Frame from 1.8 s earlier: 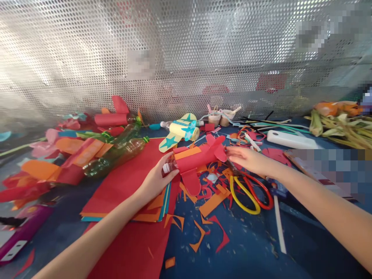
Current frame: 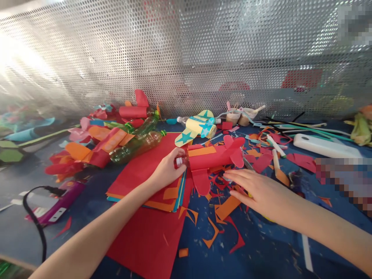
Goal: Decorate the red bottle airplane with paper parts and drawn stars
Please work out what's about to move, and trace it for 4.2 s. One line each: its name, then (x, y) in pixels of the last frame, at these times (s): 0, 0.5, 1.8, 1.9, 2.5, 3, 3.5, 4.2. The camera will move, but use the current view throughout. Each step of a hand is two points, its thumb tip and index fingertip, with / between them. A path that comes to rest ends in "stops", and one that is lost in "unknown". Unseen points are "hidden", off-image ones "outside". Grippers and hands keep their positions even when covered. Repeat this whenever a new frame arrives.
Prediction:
red bottle airplane: (209, 158) (207, 151) (220, 147) stops
red paper strip with rounded end: (263, 161) (263, 161) (263, 161) (264, 160) (265, 161) (238, 192) (253, 232) (257, 229)
left hand: (188, 162)/(187, 155) (186, 156)/(183, 152) (206, 155)/(197, 152) (208, 159)/(198, 157) (212, 164)/(209, 162) (236, 202)/(228, 195) (226, 198)/(230, 205) (235, 210)/(239, 210)
right hand: (231, 190)/(223, 176) (227, 197)/(222, 184) (277, 160)/(266, 160) (271, 162)/(260, 161) (263, 147)/(256, 147) (240, 180)/(243, 178) (281, 242)/(259, 240) (252, 210)/(247, 205)

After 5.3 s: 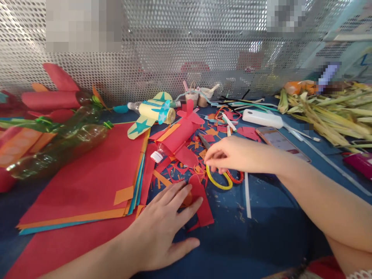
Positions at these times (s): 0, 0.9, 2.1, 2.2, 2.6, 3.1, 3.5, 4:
red paper strip with rounded end: (201, 202) (197, 203) (198, 202) (198, 202) (199, 201) (198, 201) (199, 202) (193, 203)
white marker pen: (228, 132) (228, 132) (228, 132) (228, 132) (228, 132) (228, 132) (220, 127) (215, 162)
left hand: (193, 239)/(202, 203) (190, 231)/(200, 209) unknown
right hand: (207, 164)/(208, 169) (253, 107)/(249, 114) (233, 133)/(231, 131) (234, 131)/(230, 131) (229, 136)/(224, 139) (232, 132)/(227, 135) (225, 132)/(218, 130) (207, 181)/(211, 174)

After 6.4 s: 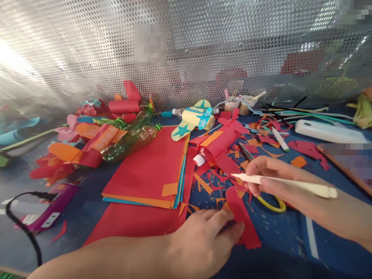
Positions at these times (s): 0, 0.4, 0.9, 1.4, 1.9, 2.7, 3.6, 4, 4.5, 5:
red paper strip with rounded end: (243, 218) (245, 213) (244, 210) stops
white marker pen: hidden (280, 209) (280, 215) (279, 217) (280, 217) (279, 217) (274, 221) (278, 223) (283, 219) (281, 219)
left hand: (231, 234)/(242, 224) (225, 235)/(243, 228) (212, 230)/(245, 225) (214, 227)/(247, 226) (216, 226)/(252, 228) (214, 229)/(247, 230) (212, 230)/(253, 226) (213, 228)/(254, 226) (215, 230)/(248, 230) (213, 230)/(246, 230)

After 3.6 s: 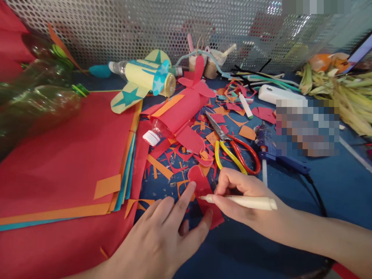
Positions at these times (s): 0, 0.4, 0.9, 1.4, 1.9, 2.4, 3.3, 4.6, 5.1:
white marker pen: (238, 201) (242, 202) (247, 198) (245, 198) (253, 201) (249, 205) (240, 194) stops
left hand: (171, 227)/(217, 211) (172, 225)/(218, 210) (175, 225)/(212, 213) (173, 226)/(210, 214) (173, 225)/(212, 213) (173, 224)/(216, 210) (176, 226)/(211, 218) stops
right hand: (209, 201)/(225, 204) (214, 203)/(228, 205) (217, 190)/(231, 197) (215, 189)/(230, 196) (224, 192)/(239, 198) (217, 200)/(234, 203) (214, 191)/(232, 195) (214, 187)/(232, 192) (214, 190)/(231, 195)

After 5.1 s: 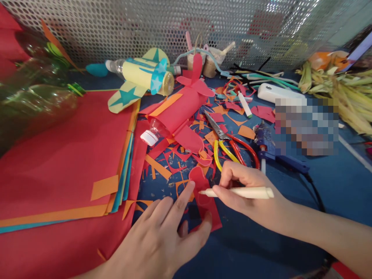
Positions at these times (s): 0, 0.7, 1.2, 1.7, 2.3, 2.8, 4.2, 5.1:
white marker pen: (237, 192) (230, 188) (236, 186) (244, 192) (251, 188) (256, 198) (242, 197) (240, 205)
left hand: (173, 227)/(209, 218) (172, 226)/(210, 217) (174, 224)/(213, 216) (176, 226)/(213, 217) (175, 225)/(213, 214) (172, 230)/(209, 226) (170, 234)/(196, 213) (169, 234)/(199, 211)
right hand: (212, 190)/(230, 196) (207, 189)/(218, 190) (213, 180)/(226, 185) (220, 181)/(236, 191) (224, 180)/(243, 189) (227, 186)/(250, 199) (217, 189)/(241, 201) (215, 201)/(234, 211)

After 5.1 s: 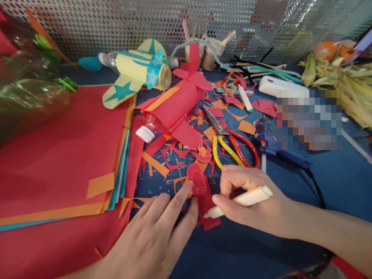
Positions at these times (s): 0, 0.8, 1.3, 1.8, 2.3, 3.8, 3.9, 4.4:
white marker pen: (239, 202) (239, 201) (238, 195) (238, 204) (239, 207) (246, 199) (246, 200) (242, 206)
right hand: (213, 198)/(233, 208) (213, 197)/(235, 207) (213, 190)/(234, 201) (212, 201)/(235, 210) (214, 204)/(236, 212) (224, 190)/(248, 203) (223, 191)/(247, 204) (219, 200)/(242, 210)

